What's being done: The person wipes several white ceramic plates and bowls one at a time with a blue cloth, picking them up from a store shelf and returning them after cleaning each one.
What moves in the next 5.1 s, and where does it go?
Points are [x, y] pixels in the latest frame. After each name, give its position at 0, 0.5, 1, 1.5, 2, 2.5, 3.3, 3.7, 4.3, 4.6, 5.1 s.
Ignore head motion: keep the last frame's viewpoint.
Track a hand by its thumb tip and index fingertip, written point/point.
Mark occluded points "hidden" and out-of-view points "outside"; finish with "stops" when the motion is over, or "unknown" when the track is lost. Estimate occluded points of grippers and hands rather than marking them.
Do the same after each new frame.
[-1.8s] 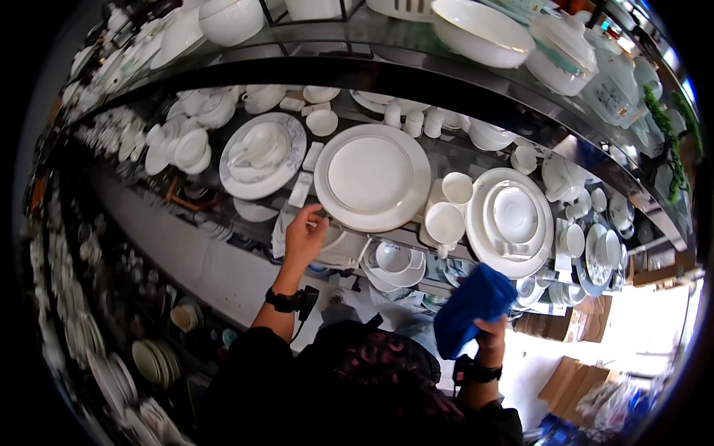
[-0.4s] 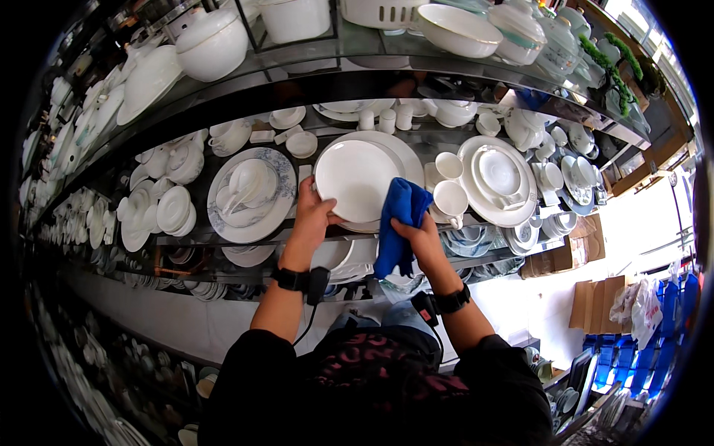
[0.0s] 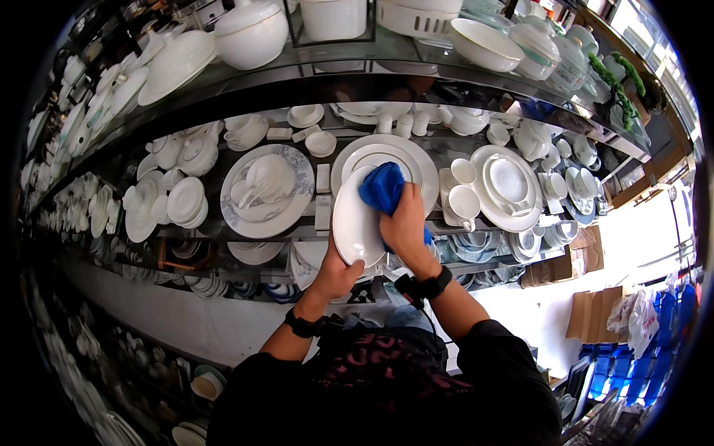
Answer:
blue cloth: [383, 190] [322, 230] [339, 252] [419, 220] [385, 238] [355, 238] [324, 270] [395, 218] [354, 253] [351, 268] [410, 226]
plain cream-white plate: [364, 217] [347, 216] [360, 222] [348, 261] [362, 308] [335, 283] [315, 246] [345, 288] [306, 252] [297, 246] [370, 275]
left hand: [361, 260]/[347, 215] [347, 272]/[338, 231] [351, 282]/[346, 245] [322, 270]/[329, 253] [351, 292]/[373, 280] [333, 309]/[334, 276] [310, 285]/[318, 259] [320, 320]/[320, 294] [286, 274]/[295, 248] [284, 275]/[292, 246] [341, 309]/[375, 292]
right hand: [390, 208]/[399, 182] [344, 249]/[334, 220] [359, 263]/[351, 238] [411, 237]/[415, 197] [380, 255]/[349, 236] [349, 248]/[349, 211] [345, 282]/[340, 263] [385, 236]/[394, 205] [359, 267]/[359, 244] [359, 272]/[356, 249] [403, 257]/[380, 246]

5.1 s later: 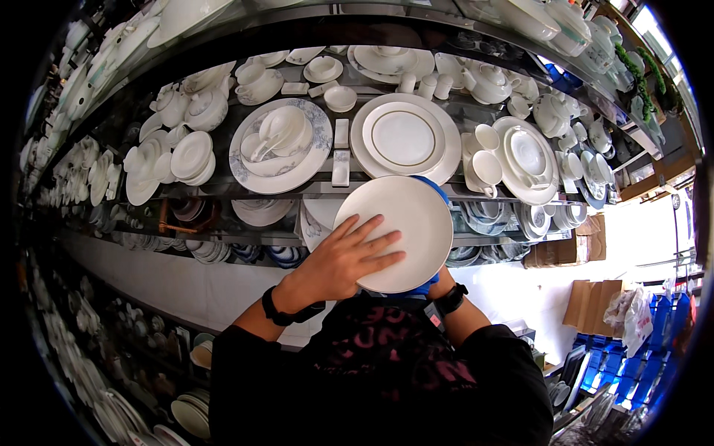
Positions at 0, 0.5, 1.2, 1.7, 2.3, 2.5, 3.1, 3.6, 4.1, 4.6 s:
blue cloth: [433, 187] [451, 200] [572, 249] [572, 224] [556, 172] [551, 170] [554, 169] [536, 196] [438, 176] [442, 173]
plain cream-white plate: [394, 234] [403, 241] [553, 255] [557, 215] [520, 160] [514, 159] [530, 154] stops
left hand: [360, 271]/[399, 253] [356, 259]/[360, 218] [522, 283]/[549, 252] [546, 238]/[556, 208] [502, 169]/[495, 146] [498, 169]/[487, 147] [518, 173]/[510, 143] [365, 175]/[347, 163] [372, 155]/[357, 144] [377, 176]/[366, 141]
right hand: [425, 219]/[400, 207] [442, 233]/[418, 218] [572, 259]/[548, 235] [581, 225]/[564, 208] [557, 162]/[550, 156] [553, 159]/[544, 154] [557, 158]/[549, 153] [544, 194]/[527, 173] [442, 161]/[442, 152] [440, 165]/[444, 151]

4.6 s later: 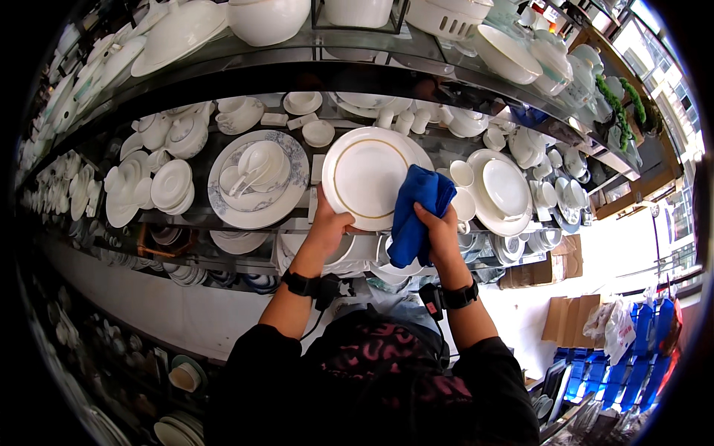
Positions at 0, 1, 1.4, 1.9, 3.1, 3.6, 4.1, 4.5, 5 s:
blue cloth: [417, 212] [360, 245] [419, 207] [405, 207] [424, 233] [395, 236] [353, 266] [385, 220] [386, 256]
white plate with gold ring: [371, 178] [384, 205] [399, 238] [388, 231] [403, 296] [360, 270] [328, 223] [350, 240] [335, 231]
left hand: [353, 214]/[344, 179] [358, 261]/[358, 226] [381, 282]/[375, 238] [365, 283]/[358, 239] [372, 293]/[385, 279] [331, 309]/[331, 272] [301, 259]/[322, 241] [322, 277]/[323, 244] [305, 278]/[306, 240]
right hand: [416, 205]/[420, 190] [379, 262]/[375, 237] [425, 220]/[428, 197] [418, 227]/[417, 199] [420, 242]/[382, 216] [388, 236]/[383, 205] [364, 278]/[360, 254] [384, 232]/[384, 210] [378, 265]/[383, 238]

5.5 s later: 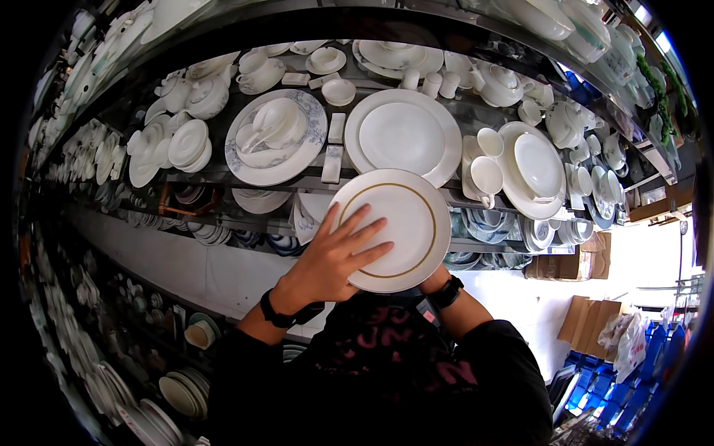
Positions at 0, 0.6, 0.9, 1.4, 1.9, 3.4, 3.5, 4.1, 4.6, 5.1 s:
blue cloth: [422, 208] [447, 194] [492, 271] [565, 239] [567, 199] [434, 178] [434, 176] [426, 171] [414, 121] [354, 201]
white plate with gold ring: [389, 231] [399, 241] [436, 213] [542, 190] [534, 169] [540, 165] stops
plain bright white plate: [402, 138] [402, 138] [402, 138] [402, 138] [402, 138] [402, 141] [402, 141] [397, 140] [389, 168] [369, 155]
left hand: [360, 274]/[387, 242] [348, 242]/[355, 222] [382, 218]/[388, 197] [509, 187]/[503, 164] [506, 171]/[496, 149] [372, 152]/[357, 130] [372, 150]/[358, 131] [373, 159]/[370, 125] [374, 209]/[371, 163] [348, 206]/[340, 174]
right hand: [416, 217]/[392, 208] [445, 229]/[421, 218] [508, 267]/[492, 242] [575, 239]/[564, 219] [573, 194]/[563, 183] [440, 160]/[435, 155] [441, 157]/[435, 153] [417, 159]/[422, 150] [412, 140]/[421, 113] [379, 214]/[362, 185]

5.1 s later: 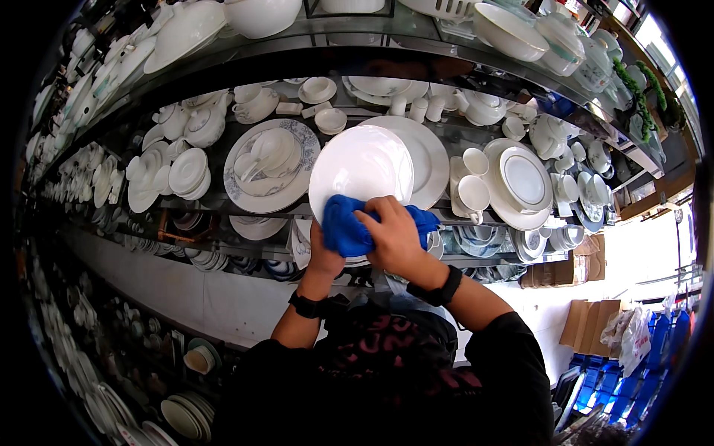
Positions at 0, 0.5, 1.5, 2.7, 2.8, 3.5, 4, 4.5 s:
blue cloth: [350, 225] [371, 177] [425, 187] [368, 231] [344, 257] [398, 216] [417, 193] [509, 228]
plain bright white plate: [361, 181] [366, 214] [384, 255] [327, 204] [327, 199] [349, 226] [385, 244] [453, 240]
left hand: [345, 230]/[335, 200] [348, 256]/[350, 221] [352, 257]/[365, 237] [307, 229]/[320, 211] [306, 231]/[327, 211] [346, 266]/[347, 240] [355, 269]/[336, 227] [404, 255]/[410, 229]
right hand: [374, 236]/[357, 210] [388, 189]/[382, 161] [418, 217]/[395, 173] [375, 246]/[372, 226] [362, 269]/[353, 243] [394, 209]/[392, 194] [408, 228]/[383, 221] [507, 247]/[489, 231]

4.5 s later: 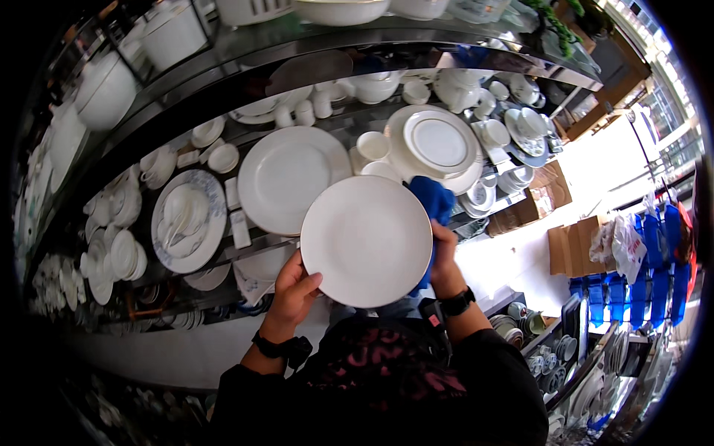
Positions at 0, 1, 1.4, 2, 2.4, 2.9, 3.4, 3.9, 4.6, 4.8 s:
blue cloth: [432, 203] [489, 156] [482, 152] [480, 155] [495, 176] [269, 196] [307, 158] [288, 143] [256, 175] [256, 199]
plain bright white plate: [366, 241] [434, 145] [435, 143] stops
left hand: [319, 274]/[321, 243] [410, 168]/[400, 150] [412, 166]/[393, 157] [432, 209]/[416, 183] [258, 237]/[247, 227] [279, 222]/[251, 209] [281, 222]/[251, 207] stops
right hand: [435, 224]/[410, 213] [492, 147]/[479, 141] [485, 141]/[475, 139] [482, 144]/[476, 139] [503, 169]/[501, 153] [285, 223]/[272, 191] [324, 178]/[311, 151] [297, 158]/[292, 126] [278, 183]/[257, 162] [281, 204]/[256, 190]

